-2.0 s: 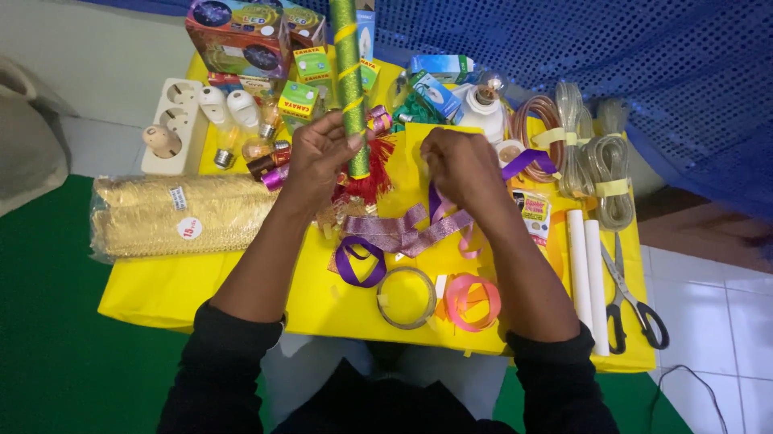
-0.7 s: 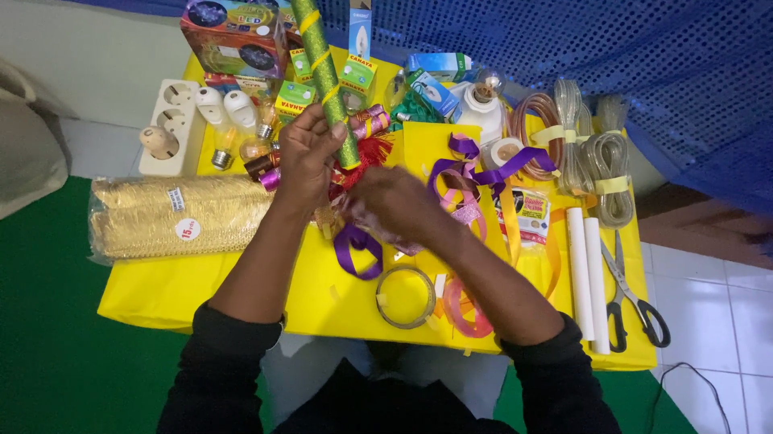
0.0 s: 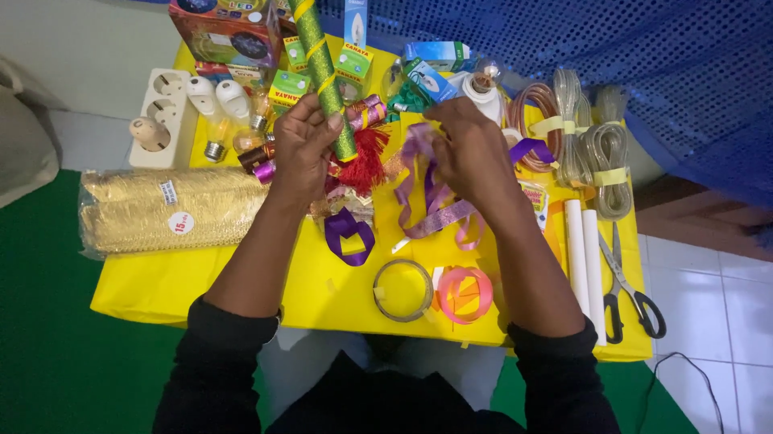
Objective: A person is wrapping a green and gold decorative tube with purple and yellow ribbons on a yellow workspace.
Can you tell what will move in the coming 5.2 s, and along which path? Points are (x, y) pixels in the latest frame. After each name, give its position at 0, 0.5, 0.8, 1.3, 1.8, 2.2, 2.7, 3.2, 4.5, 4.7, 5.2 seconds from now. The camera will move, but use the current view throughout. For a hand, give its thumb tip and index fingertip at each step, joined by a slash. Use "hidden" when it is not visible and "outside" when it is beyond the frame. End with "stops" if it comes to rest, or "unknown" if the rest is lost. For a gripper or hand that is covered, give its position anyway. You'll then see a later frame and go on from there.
green glitter tube with yellow spiral: (320, 66) (322, 72) (324, 70) (334, 66) (335, 67) (318, 73) (323, 76) (328, 78) (311, 81) (312, 82) (328, 87)
clear tape roll: (402, 291) (403, 293) (396, 262) (415, 171) (417, 171) (411, 171) (411, 172) (418, 171) hidden hidden (418, 169)
mauve glitter ribbon: (423, 193) (439, 218) stops
left hand: (342, 115)/(340, 95) (345, 113)/(343, 94) (347, 115)/(344, 98) (347, 127)/(344, 112) (374, 133)/(376, 108) (362, 130)/(367, 97) (365, 136)/(374, 102) (367, 135)/(380, 106) (365, 133)/(364, 100) (366, 135)/(365, 100) (377, 142)/(373, 99)
right hand: (437, 139)/(422, 116) (395, 280)/(380, 265) (398, 237)/(392, 234) (433, 155)/(428, 141) (404, 149)/(396, 141) (398, 148)/(392, 137) (397, 139)/(387, 141) (408, 131)/(398, 144) (400, 141)/(401, 133) (397, 140)/(392, 126) (409, 131)/(399, 136)

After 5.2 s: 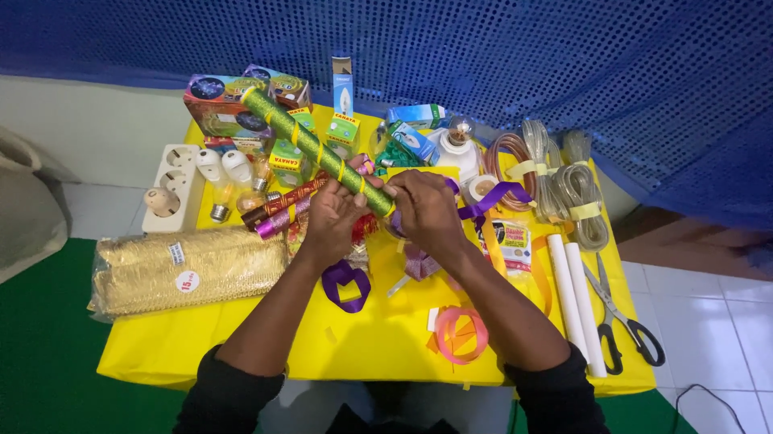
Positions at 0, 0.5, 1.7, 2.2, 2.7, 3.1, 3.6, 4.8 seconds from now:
green glitter tube with yellow spiral: (319, 152) (306, 155) (296, 169) (298, 154) (298, 153) (300, 154) (298, 154) (288, 167)
left hand: (365, 195)/(359, 158) (354, 189)/(354, 165) (364, 193)/(347, 161) (366, 185)/(346, 170) (364, 192)/(346, 161) (366, 194)/(349, 163) (359, 191)/(343, 158) (362, 193)/(340, 154)
right hand: (392, 183)/(384, 189) (400, 179)/(386, 176) (376, 199)/(375, 180) (420, 236)/(411, 233) (411, 252)/(398, 243) (415, 253)/(392, 232) (407, 251)/(392, 236) (395, 187)/(387, 170)

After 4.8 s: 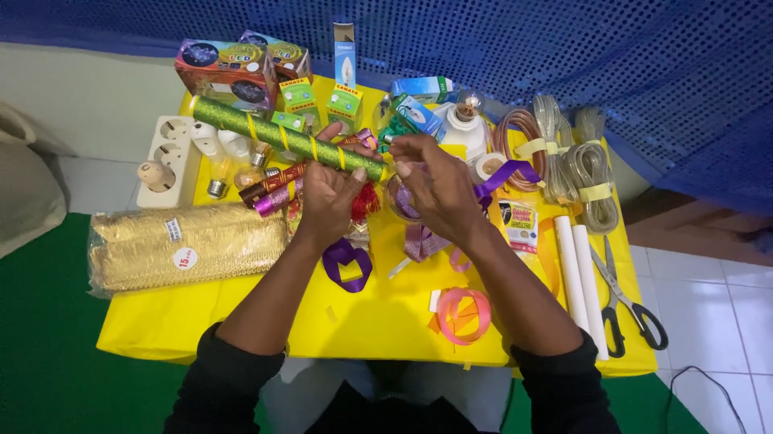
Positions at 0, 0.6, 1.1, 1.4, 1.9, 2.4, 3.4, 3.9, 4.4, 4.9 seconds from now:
green glitter tube with yellow spiral: (287, 140) (288, 140) (277, 142) (277, 143) (273, 147) (272, 149) (269, 146) (271, 149) (269, 155) (266, 160)
left hand: (365, 169)/(342, 127) (365, 167)/(343, 129) (356, 163)/(346, 140) (362, 166)/(344, 144) (361, 163)/(344, 149) (357, 165)/(345, 152) (343, 161)/(334, 146) (350, 168)/(332, 147) (357, 172)/(336, 155) (358, 173)/(336, 157)
right hand: (401, 162)/(392, 144) (396, 172)/(379, 148) (406, 162)/(392, 144) (396, 165)/(395, 159) (384, 172)/(380, 164) (391, 167)/(392, 161) (406, 163)/(397, 157) (400, 173)/(393, 165) (390, 175)/(387, 166) (391, 176)/(385, 168)

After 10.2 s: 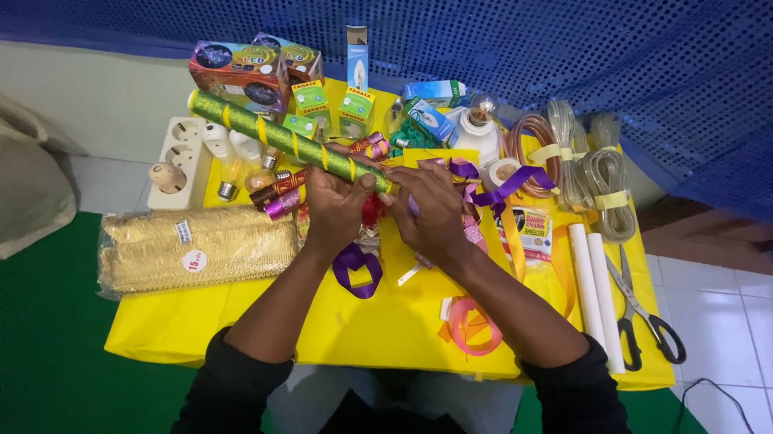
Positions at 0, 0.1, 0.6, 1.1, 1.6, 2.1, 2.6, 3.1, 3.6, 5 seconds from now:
green glitter tube with yellow spiral: (292, 143) (294, 140) (297, 132) (307, 131) (294, 125) (308, 130) (318, 136) (292, 144) (241, 140) (328, 151)
left hand: (368, 179)/(347, 156) (363, 189)/(344, 165) (372, 170)/(354, 155) (369, 178)/(360, 167) (358, 168)/(352, 160) (362, 169)/(365, 163) (376, 171)/(361, 152) (346, 156)/(344, 140) (282, 146)/(295, 133) (354, 175)/(365, 180)
right hand: (383, 194)/(385, 175) (384, 192)/(386, 174) (401, 184)/(406, 152) (472, 137)/(474, 120) (458, 146)/(454, 131) (490, 183)/(487, 173) (468, 202)/(468, 191) (456, 208)/(458, 197) (459, 208)/(456, 199) (489, 209)/(485, 193)

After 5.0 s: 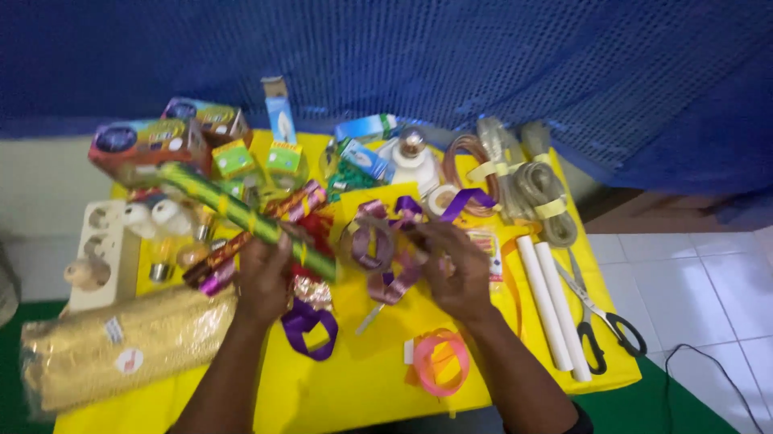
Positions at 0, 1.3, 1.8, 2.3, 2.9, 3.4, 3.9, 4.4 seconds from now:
green glitter tube with yellow spiral: (250, 219) (324, 245) (294, 234) (285, 230) (313, 242) (222, 228) (265, 222) (330, 257)
light pink satin ribbon: (413, 263) hidden (412, 246) (405, 245) (399, 239) (408, 252) stops
dark brown ribbon: hidden (362, 245) (376, 243) (383, 249) (349, 260) (268, 228) (304, 230) (348, 266)
left hand: (282, 238)/(297, 238) (334, 248)/(355, 254) (308, 235)/(330, 246) (294, 232)/(323, 238) (315, 251)/(336, 257) (221, 234)/(251, 236) (281, 247)/(289, 251) (347, 281)/(374, 275)
right hand: (423, 251)/(418, 234) (379, 280)/(387, 230) (423, 235)/(419, 210) (406, 255)/(398, 254) (370, 291)/(367, 285) (411, 247)/(407, 240) (423, 237)/(415, 232) (421, 242)/(411, 235)

